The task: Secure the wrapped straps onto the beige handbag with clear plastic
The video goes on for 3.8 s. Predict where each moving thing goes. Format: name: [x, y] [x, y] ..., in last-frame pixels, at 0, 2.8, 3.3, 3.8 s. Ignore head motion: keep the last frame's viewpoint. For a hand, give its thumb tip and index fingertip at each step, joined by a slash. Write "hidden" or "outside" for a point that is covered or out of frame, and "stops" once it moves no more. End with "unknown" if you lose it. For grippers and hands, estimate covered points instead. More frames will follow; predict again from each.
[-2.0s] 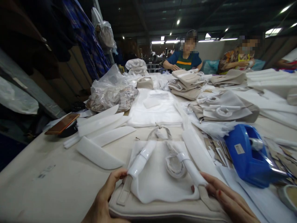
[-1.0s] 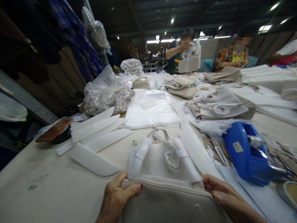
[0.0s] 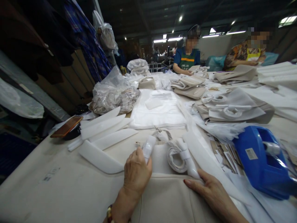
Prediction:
beige handbag with wrapped straps: [166, 186] [168, 171] [171, 164] [174, 158]
white foam strip: [203, 155] [199, 143] [217, 140] [216, 143]
left hand: [145, 157]/[142, 153] [163, 139]/[164, 141] unknown
right hand: [186, 178]/[189, 181] [202, 157]/[204, 150] [233, 146]/[231, 144] [216, 150]/[226, 149]

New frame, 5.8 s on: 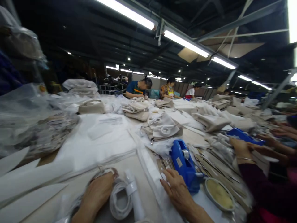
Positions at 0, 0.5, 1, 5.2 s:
beige handbag with wrapped straps: [114, 214] [114, 214] [114, 214] [101, 189]
right hand: [162, 182]/[160, 174] [211, 193]/[206, 187] [147, 167]/[148, 162] unknown

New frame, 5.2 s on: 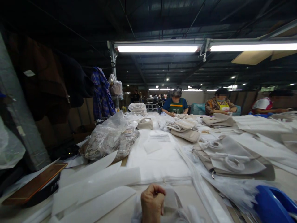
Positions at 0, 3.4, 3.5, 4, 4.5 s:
beige handbag with wrapped straps: [174, 216] outside stops
clear plastic strip: [168, 197] [158, 191] [154, 190] [151, 191] [154, 190]
left hand: [162, 195]/[162, 195] [158, 184]/[156, 186] [152, 182]/[151, 184] [147, 181]/[146, 183] [158, 197]/[157, 200]

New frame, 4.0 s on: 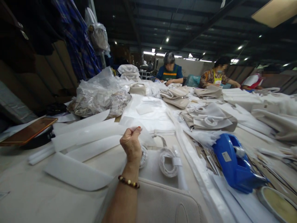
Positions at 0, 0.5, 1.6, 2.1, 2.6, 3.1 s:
clear plastic strip: [143, 133] [145, 133] [161, 177] [161, 184] [161, 186] [162, 196]
left hand: [140, 126]/[139, 129] [149, 135]/[148, 137] [162, 188]/[165, 189] [161, 202]/[164, 200] [149, 189]/[160, 180] [150, 191]/[157, 179]

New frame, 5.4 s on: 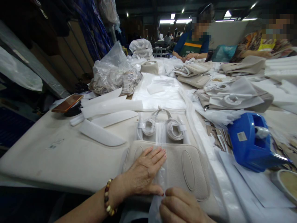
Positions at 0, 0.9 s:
clear plastic strip: [161, 172] [161, 160]
left hand: [165, 194]/[167, 157] [157, 180]/[156, 178]

